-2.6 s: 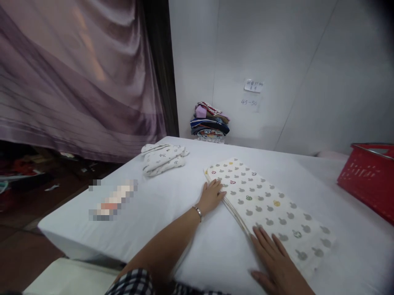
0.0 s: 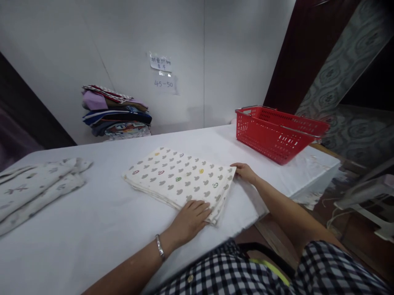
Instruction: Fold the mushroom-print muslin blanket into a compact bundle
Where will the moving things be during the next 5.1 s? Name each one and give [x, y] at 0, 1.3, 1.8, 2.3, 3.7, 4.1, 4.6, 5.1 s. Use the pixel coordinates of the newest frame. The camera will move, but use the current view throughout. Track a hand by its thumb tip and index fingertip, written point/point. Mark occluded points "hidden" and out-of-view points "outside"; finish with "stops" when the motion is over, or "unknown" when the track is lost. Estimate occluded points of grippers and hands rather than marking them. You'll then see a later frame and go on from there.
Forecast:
mushroom-print muslin blanket: [183, 178] [192, 185] [200, 187] [181, 177] [169, 181] [174, 179] [188, 173] [192, 172]
left hand: [208, 222]/[213, 212] [201, 220]/[208, 208] [207, 226]/[213, 213] [170, 202]/[178, 191] [138, 190]/[136, 199] [144, 187]/[140, 194] [161, 177]/[162, 173] [178, 179]/[174, 170]
right hand: [232, 170]/[229, 168] [227, 172]/[228, 175] [238, 170]/[234, 165] [217, 136]/[210, 139] [189, 159]/[193, 160] [193, 158]/[195, 155] [195, 152]/[198, 146] [198, 160]/[202, 154]

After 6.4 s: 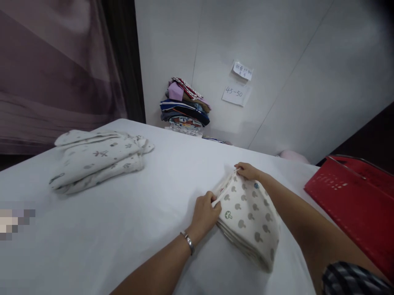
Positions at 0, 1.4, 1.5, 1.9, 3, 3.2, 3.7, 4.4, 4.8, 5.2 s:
mushroom-print muslin blanket: [247, 217] [250, 210] [251, 207] [248, 206] [248, 207] [249, 211] [265, 233] [260, 227] stops
left hand: [216, 204]/[215, 203] [215, 204]/[220, 198] [215, 203]/[219, 198] [216, 203]/[220, 195] [218, 201]/[214, 188] [222, 209]/[219, 201] [232, 212]/[224, 213] [232, 210]/[227, 203] [238, 221]/[228, 201] [231, 223]/[224, 197]
right hand: [240, 171]/[236, 169] [220, 189]/[223, 177] [217, 192]/[220, 180] [244, 220]/[246, 198] [254, 252]/[261, 228] [270, 252]/[269, 230] [297, 252]/[287, 226] [228, 189]/[227, 182] [273, 199]/[274, 197] [271, 195]/[264, 198]

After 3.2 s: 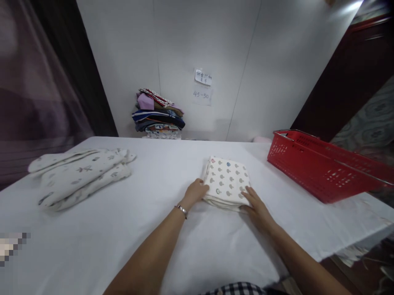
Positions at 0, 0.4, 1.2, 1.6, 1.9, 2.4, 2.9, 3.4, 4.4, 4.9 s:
mushroom-print muslin blanket: [227, 183] [238, 192] [236, 192] [237, 191] [236, 191] [241, 187] [228, 154] [213, 194] [207, 198] [212, 199]
left hand: [207, 187]/[204, 184] [213, 186]/[208, 190] [214, 186]/[211, 184] [219, 191]/[211, 181] [214, 195]/[208, 180] [217, 193]/[211, 176] [207, 146]/[201, 138] [196, 216]/[203, 208] [183, 198]/[184, 197] [186, 199]/[186, 200]
right hand: [245, 205]/[242, 192] [258, 195]/[251, 183] [208, 172]/[208, 169] [243, 171]/[246, 171] [241, 168]/[237, 172] [256, 163]/[249, 156] [248, 134]/[246, 129] [240, 199]/[235, 193] [208, 216]/[200, 197] [207, 236]/[196, 213]

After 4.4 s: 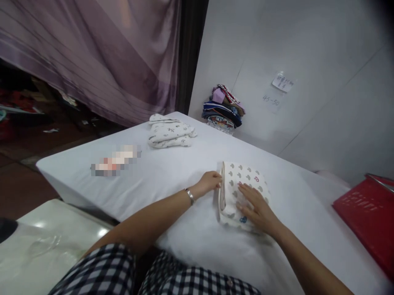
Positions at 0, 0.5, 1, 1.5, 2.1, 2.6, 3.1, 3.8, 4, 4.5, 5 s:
mushroom-print muslin blanket: [243, 193] [246, 196] [242, 202] [241, 199] stops
left hand: [222, 180]/[223, 180] [223, 183]/[222, 184] [231, 189]/[232, 184] [230, 186]/[229, 184] [228, 188]/[226, 179] [229, 191]/[226, 183] [229, 188]/[226, 188] [227, 185]/[226, 184] [230, 186]/[226, 189] [231, 189]/[235, 192] [230, 186]/[226, 185]
right hand: [239, 207]/[237, 188] [230, 222]/[228, 198] [230, 163]/[230, 158] [233, 161]/[232, 163] [229, 170]/[231, 172] [227, 182]/[231, 186] [231, 180]/[234, 185] [228, 184]/[233, 188] [230, 182]/[234, 186] [230, 180]/[233, 187] [233, 181]/[237, 187]

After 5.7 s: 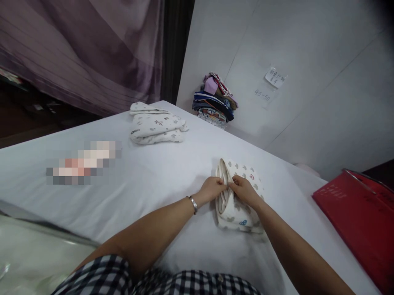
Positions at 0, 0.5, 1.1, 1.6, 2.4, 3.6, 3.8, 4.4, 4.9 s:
left hand: [227, 187]/[225, 189] [228, 191]/[233, 193] [223, 185]/[219, 183] [226, 180]/[223, 185] [227, 185]/[222, 187] stops
right hand: [230, 184]/[234, 187] [227, 182]/[230, 186] [229, 183]/[233, 188] [226, 184]/[229, 188] [228, 183]/[229, 189] [230, 182]/[232, 183] [231, 184]/[232, 184] [231, 184]/[226, 184] [239, 176]/[240, 167]

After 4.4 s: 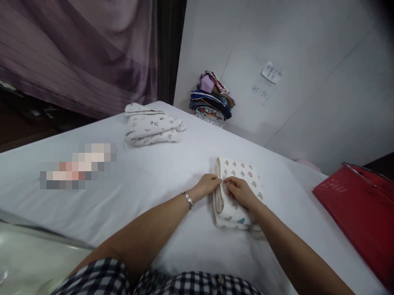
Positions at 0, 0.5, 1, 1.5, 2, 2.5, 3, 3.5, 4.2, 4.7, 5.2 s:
right hand: [228, 182]/[224, 183] [237, 174]/[238, 165] [227, 157]/[226, 156] [225, 160]/[224, 163] [227, 161]/[223, 160] [225, 163]/[225, 162] [226, 163]/[224, 163] [225, 161]/[223, 164] [220, 159]/[218, 161] stops

